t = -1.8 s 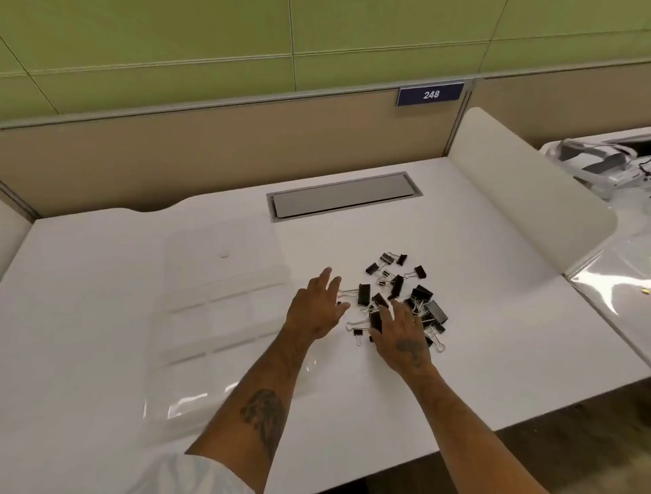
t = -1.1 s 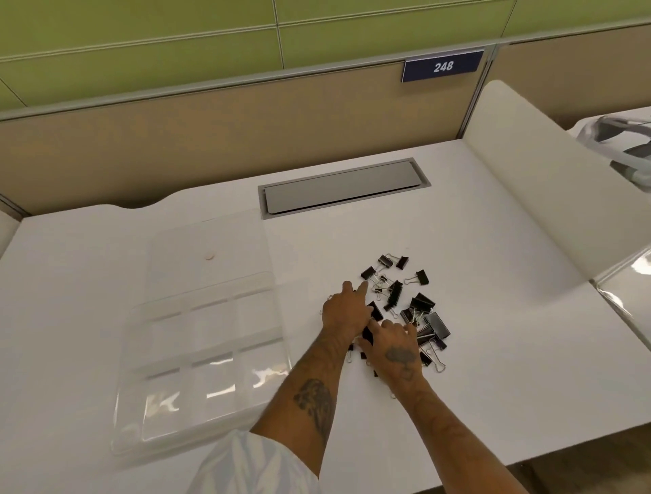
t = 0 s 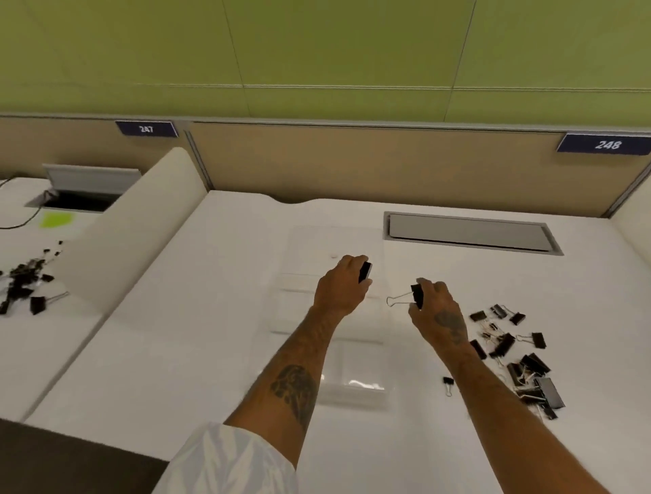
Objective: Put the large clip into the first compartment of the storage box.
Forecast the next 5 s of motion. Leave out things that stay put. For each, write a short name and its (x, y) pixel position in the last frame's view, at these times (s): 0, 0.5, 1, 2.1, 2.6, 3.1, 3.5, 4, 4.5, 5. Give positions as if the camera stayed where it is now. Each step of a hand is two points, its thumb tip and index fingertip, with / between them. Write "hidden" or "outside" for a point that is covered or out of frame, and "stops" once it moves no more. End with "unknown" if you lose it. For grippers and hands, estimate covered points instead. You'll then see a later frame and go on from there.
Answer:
large black binder clip: (365, 271) (293, 289) (293, 304) stops
large black binder clip: (417, 295) (336, 288) (321, 287) hidden (286, 297) stops
large black binder clip: (550, 392) (550, 392) (550, 392) (550, 392) (550, 392) (550, 392) (550, 392) (544, 384) (569, 381) (611, 380)
left hand: (369, 279)/(363, 257) (293, 298)/(292, 277) (284, 290)/(284, 268) (291, 288)/(287, 254) (378, 301)/(371, 262) (482, 336)/(465, 294) (510, 351)/(496, 318) (513, 366)/(509, 349) (531, 408)/(520, 382) (551, 421)/(523, 379)
right hand: (416, 307)/(422, 283) (329, 297)/(334, 272) (316, 293)/(316, 270) (310, 299)/(332, 269) (395, 319)/(421, 293) (511, 360)/(526, 338) (564, 397)/(563, 374) (561, 405)/(543, 368) (567, 384)/(572, 380) (611, 385)/(618, 371)

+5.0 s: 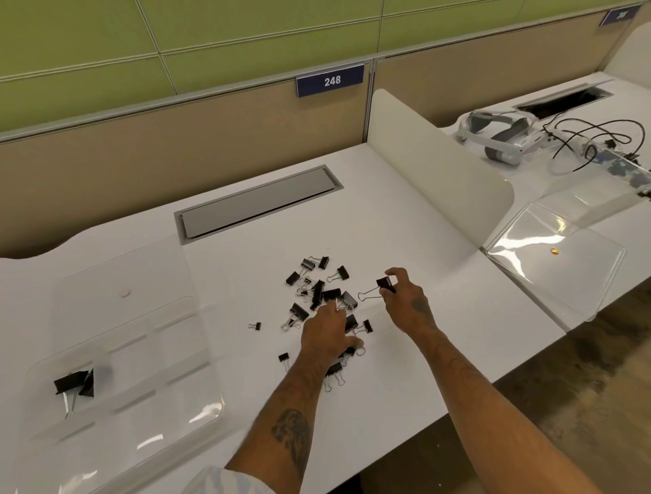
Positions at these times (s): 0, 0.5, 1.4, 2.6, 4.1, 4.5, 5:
large black binder clip: (384, 284) (387, 289) (323, 278) (38, 373) hidden hidden hidden
large black binder clip: (350, 324) (350, 320) (259, 289) outside hidden hidden hidden
left hand: (364, 339)/(339, 315) (353, 330)/(339, 309) (258, 295)/(261, 276) outside (7, 421)/outside (95, 396)/(86, 344) (216, 369)/(202, 331)
right hand: (385, 288)/(386, 274) (388, 294)/(390, 280) (322, 279)/(316, 270) (44, 375)/(40, 367) (49, 389)/(74, 339) (125, 380)/(161, 329) (301, 355)/(303, 330)

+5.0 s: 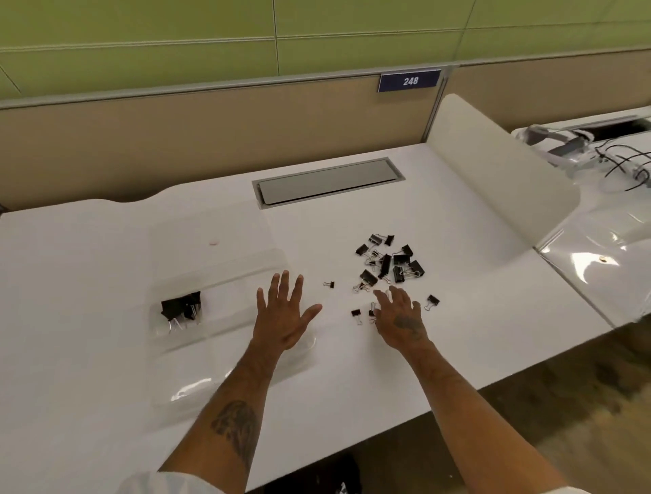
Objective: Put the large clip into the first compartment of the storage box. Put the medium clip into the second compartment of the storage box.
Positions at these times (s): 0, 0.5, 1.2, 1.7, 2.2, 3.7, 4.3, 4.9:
large black binder clip: (393, 314) (391, 313) (326, 274) (205, 299) (171, 314) (176, 329) stops
left hand: (317, 304)/(297, 276) (318, 307)/(301, 280) (255, 308)/(227, 280) (172, 358)/(141, 330) (177, 359)/(142, 334) (270, 301)/(247, 263) (358, 286)/(334, 252) (374, 276)/(356, 248)
right hand: (379, 310)/(379, 291) (399, 324)/(392, 310) (328, 282)/(323, 268) (201, 307)/(198, 289) (179, 315)/(167, 298) (303, 290)/(318, 274) (401, 279)/(403, 252) (402, 274)/(405, 254)

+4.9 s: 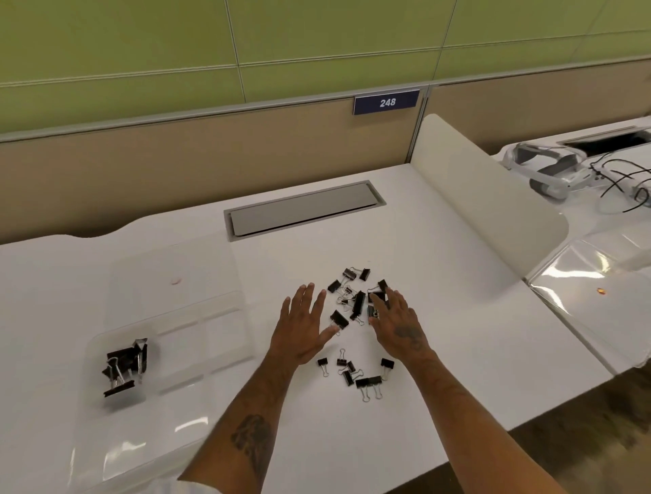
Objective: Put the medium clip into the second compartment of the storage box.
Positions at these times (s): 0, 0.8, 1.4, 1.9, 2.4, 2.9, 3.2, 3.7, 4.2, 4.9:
medium black binder clip: (340, 320) (340, 320) (319, 284) (225, 315) (126, 351) (133, 349) (162, 345) (182, 342) (185, 352) (185, 352)
medium black binder clip: (358, 304) (357, 299) (362, 271) (286, 286) (191, 330) (169, 363) stops
left hand: (338, 324)/(321, 289) (349, 325)/(332, 310) (331, 290)/(326, 282) (228, 314)/(231, 309) (118, 354)/(119, 349) (121, 353)/(119, 345) (159, 351)/(144, 326) (163, 376)/(134, 342) (156, 371)/(132, 331) (265, 334)/(246, 293)
right hand: (373, 317)/(376, 293) (358, 300)/(356, 289) (364, 276)/(362, 261) (286, 289)/(284, 278) (179, 333)/(175, 326) (160, 332)/(157, 329) (156, 345)/(155, 338) (174, 334)/(175, 334) (166, 337)/(187, 297) (295, 317)/(313, 286)

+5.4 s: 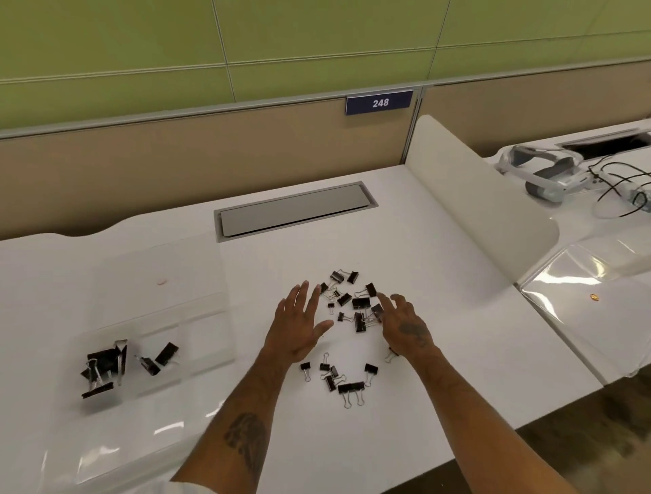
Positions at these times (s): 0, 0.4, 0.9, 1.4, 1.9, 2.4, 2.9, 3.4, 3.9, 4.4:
medium black binder clip: (361, 303) (361, 303) (361, 303) (368, 308) (349, 278) (201, 290) (51, 361) (73, 356) (131, 350) (131, 350)
medium black binder clip: (378, 312) (378, 312) (388, 314) (404, 305) (399, 282) (260, 290) (142, 335) (107, 361) (141, 334) (148, 355)
left hand: (330, 319)/(316, 285) (348, 303)/(348, 285) (358, 307)/(356, 298) (362, 315)/(367, 295) (357, 284)/(357, 272) (208, 294)/(213, 291) (43, 359)/(70, 367) (65, 356)/(80, 361) (140, 363)/(121, 332) (143, 371)/(119, 333)
right hand: (387, 316)/(383, 292) (393, 320)/(379, 295) (399, 317)/(384, 301) (403, 316)/(397, 297) (405, 283)/(394, 273) (265, 291)/(268, 285) (150, 334)/(150, 329) (99, 340)/(106, 329) (150, 331)/(151, 333) (166, 322)/(175, 303)

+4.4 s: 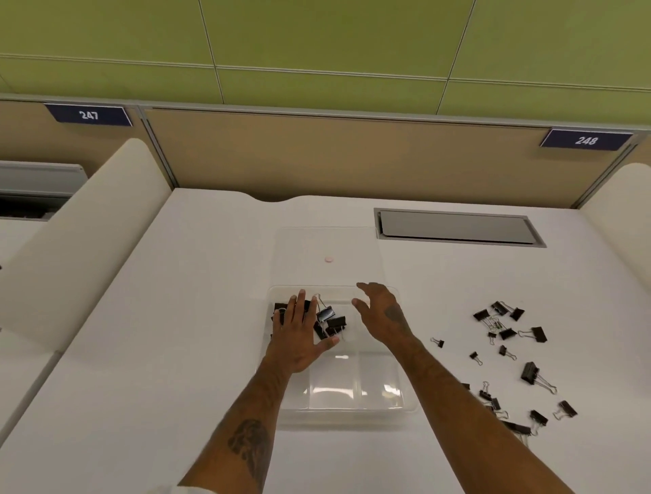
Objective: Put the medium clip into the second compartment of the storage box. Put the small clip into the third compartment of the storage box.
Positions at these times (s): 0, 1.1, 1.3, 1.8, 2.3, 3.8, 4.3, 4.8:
medium black binder clip: (530, 373) (530, 373) (530, 373) (531, 374) (498, 334) (328, 307) stops
left hand: (337, 336)/(313, 296) (524, 370)/(510, 318) (534, 383)/(528, 338) (537, 384)/(537, 363) (499, 344)/(510, 338) (319, 343)/(302, 310) (325, 335)/(304, 302) (395, 342)/(374, 299)
right hand: (357, 299)/(361, 284) (549, 376)/(562, 356) (557, 390)/(560, 375) (556, 391)/(552, 382) (516, 338)/(509, 329) (346, 305)/(349, 288) (355, 322)/(368, 290) (433, 341)/(447, 313)

